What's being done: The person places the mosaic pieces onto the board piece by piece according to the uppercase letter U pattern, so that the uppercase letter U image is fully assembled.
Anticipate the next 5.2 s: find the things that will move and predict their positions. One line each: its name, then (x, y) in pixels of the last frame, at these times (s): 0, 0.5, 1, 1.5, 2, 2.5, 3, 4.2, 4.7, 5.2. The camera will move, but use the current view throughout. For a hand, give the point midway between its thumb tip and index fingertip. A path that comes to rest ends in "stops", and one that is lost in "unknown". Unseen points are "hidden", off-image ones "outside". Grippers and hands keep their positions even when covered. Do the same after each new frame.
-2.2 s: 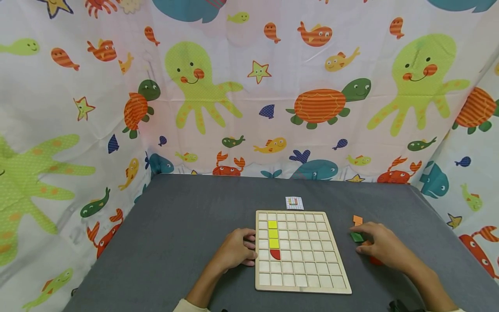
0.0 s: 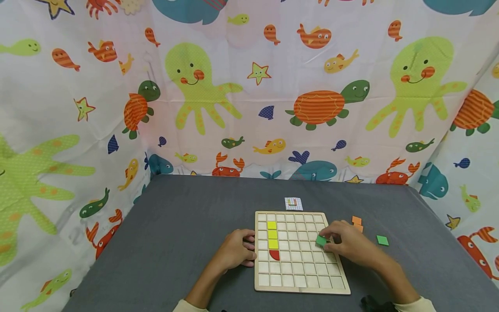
green square tile: (321, 241) (305, 245) (294, 250) (286, 253) stops
right hand: (320, 242) (305, 244) (294, 249) (287, 253) (287, 254) (286, 253) (304, 241) (367, 234) (381, 237) (381, 241)

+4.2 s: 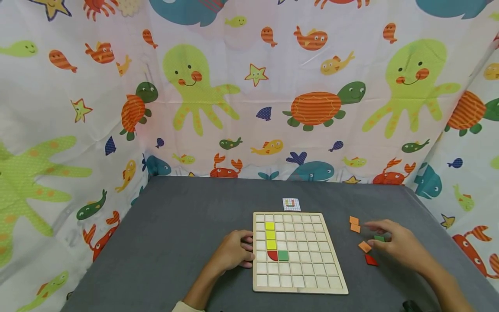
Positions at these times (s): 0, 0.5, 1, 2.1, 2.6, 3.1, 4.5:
green square tile: (379, 238) (379, 238) (379, 241) (367, 240) (348, 242) (331, 245) (295, 255)
right hand: (364, 233) (378, 237) (378, 240) (366, 239) (347, 242) (329, 245) (295, 253)

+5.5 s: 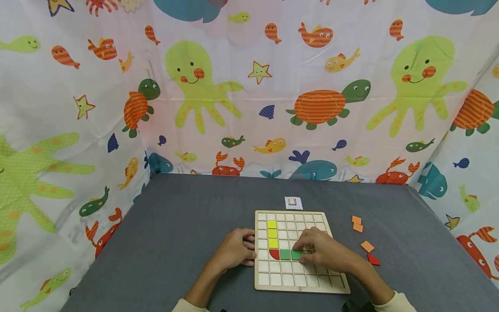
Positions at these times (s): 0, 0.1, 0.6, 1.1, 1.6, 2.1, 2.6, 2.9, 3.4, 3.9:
red quarter-circle tile: (373, 260) (373, 260) (373, 260) (373, 260) (373, 260) (373, 260) (373, 260) (372, 261) (371, 264) (363, 260)
right hand: (295, 253) (296, 254) (305, 250) (328, 249) (346, 250) (359, 255) (365, 257) (365, 258) (366, 262) (358, 259)

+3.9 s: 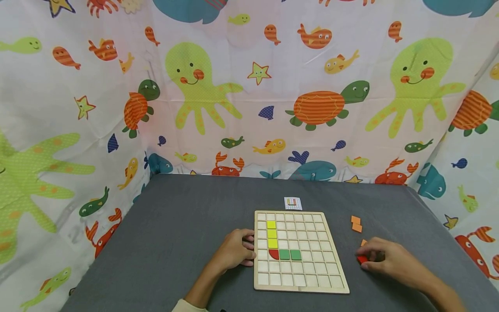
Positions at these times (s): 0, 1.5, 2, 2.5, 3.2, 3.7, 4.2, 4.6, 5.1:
red quarter-circle tile: (362, 259) (311, 252) (308, 254) stops
right hand: (357, 258) (308, 252) (306, 254) (306, 253) (309, 250) (333, 245) (354, 245) (365, 245) (368, 247)

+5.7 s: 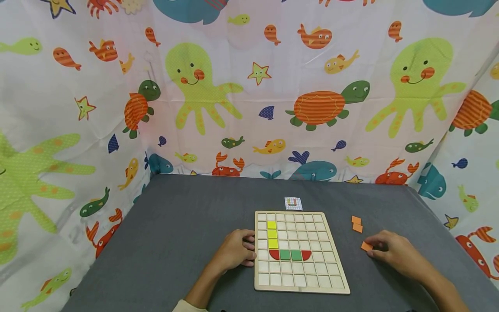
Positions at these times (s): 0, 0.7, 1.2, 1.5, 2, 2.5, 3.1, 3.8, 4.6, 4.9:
orange square tile: (366, 247) (356, 245) (335, 240) (326, 239) (314, 240) (307, 243) stops
right hand: (365, 246) (354, 245) (334, 239) (325, 239) (314, 239) (307, 242) (305, 242) (306, 239) (326, 229) (335, 226)

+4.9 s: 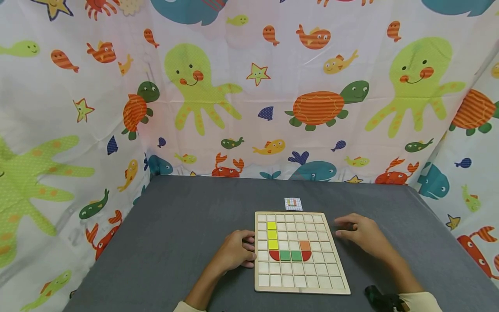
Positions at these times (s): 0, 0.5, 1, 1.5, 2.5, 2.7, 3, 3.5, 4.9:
orange square tile: hidden hidden (357, 228) (357, 230) (342, 228) (339, 228) (331, 228) (319, 231) (304, 235)
right hand: (335, 226) (350, 225) (356, 226) (357, 228) (341, 228) (339, 228) (330, 228) (319, 229) (305, 232)

